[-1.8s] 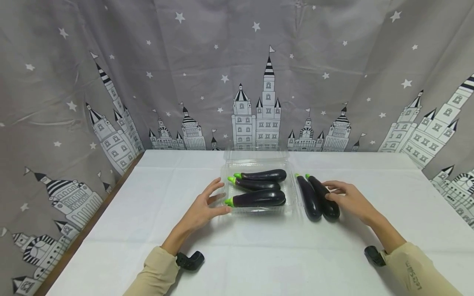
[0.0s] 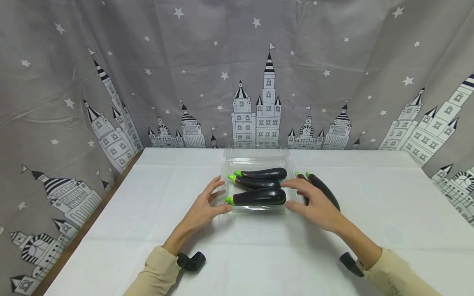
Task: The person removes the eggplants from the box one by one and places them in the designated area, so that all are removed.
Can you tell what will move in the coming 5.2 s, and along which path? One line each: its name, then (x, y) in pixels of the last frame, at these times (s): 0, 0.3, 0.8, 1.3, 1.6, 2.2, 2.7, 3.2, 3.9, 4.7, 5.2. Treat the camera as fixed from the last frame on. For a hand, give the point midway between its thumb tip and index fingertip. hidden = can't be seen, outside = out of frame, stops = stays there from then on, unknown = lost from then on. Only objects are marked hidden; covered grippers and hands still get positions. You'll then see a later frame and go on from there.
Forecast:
dark purple eggplant with green stem: (258, 197) (258, 197) (258, 197) (257, 196) (256, 195) (256, 195) (258, 190) (265, 181) (276, 183) (280, 188) (289, 189)
right hand: (274, 193) (265, 191) (248, 188) (243, 193) (245, 193) (246, 194) (249, 190) (256, 182) (266, 182) (268, 187) (278, 186)

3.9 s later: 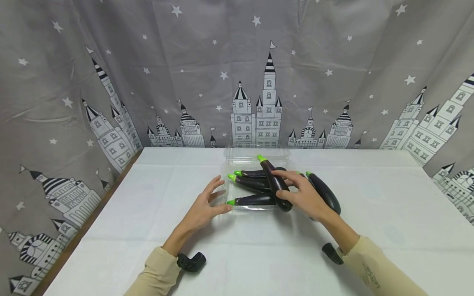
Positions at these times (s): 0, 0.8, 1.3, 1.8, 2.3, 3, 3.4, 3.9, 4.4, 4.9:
dark purple eggplant with green stem: (276, 183) (280, 188) (289, 189) (311, 188) (330, 190) (341, 189) (343, 190) (342, 193) stops
right hand: (266, 182) (268, 187) (278, 186) (301, 185) (318, 187) (330, 186) (332, 184) (329, 189) stops

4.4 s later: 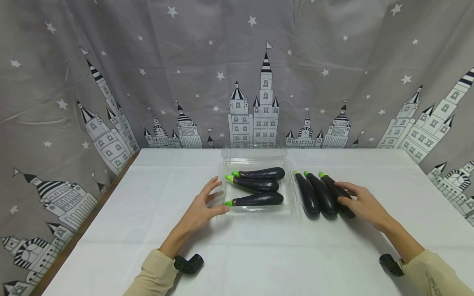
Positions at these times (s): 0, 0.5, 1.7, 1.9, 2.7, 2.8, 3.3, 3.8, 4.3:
right hand: (326, 190) (327, 192) (326, 191) (327, 191) (327, 188) (327, 188) (329, 184) (313, 186) (276, 185)

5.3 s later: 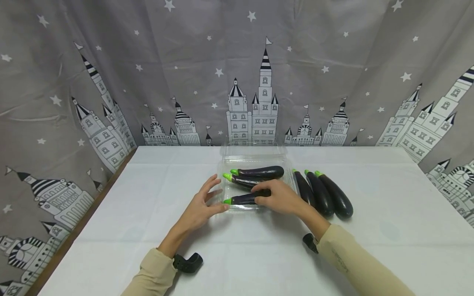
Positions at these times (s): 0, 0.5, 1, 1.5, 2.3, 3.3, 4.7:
dark purple eggplant with green stem: (255, 197) (254, 197) (254, 198) (253, 199) (253, 193) (260, 182) (267, 178)
right hand: (245, 196) (243, 196) (243, 197) (243, 197) (245, 189) (249, 179) (256, 174)

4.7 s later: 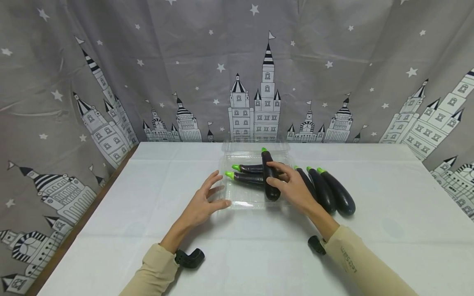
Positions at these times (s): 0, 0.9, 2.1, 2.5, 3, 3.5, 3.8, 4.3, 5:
dark purple eggplant with green stem: (270, 175) (270, 174) (283, 181) (292, 185) (307, 189) (321, 195) (331, 194) (343, 192) (354, 188)
right hand: (258, 171) (259, 170) (273, 177) (283, 183) (297, 186) (310, 191) (320, 190) (331, 187) (344, 182)

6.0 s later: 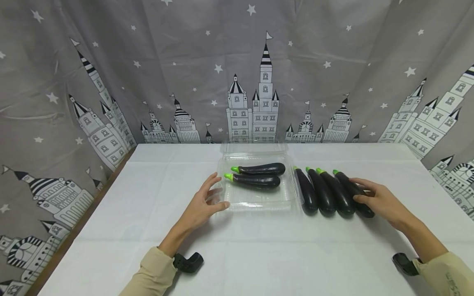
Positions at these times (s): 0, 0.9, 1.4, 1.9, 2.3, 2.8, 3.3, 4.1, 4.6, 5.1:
right hand: (341, 188) (346, 191) (346, 190) (346, 187) (349, 182) (344, 181) (325, 183) (287, 184) (264, 186) (246, 178)

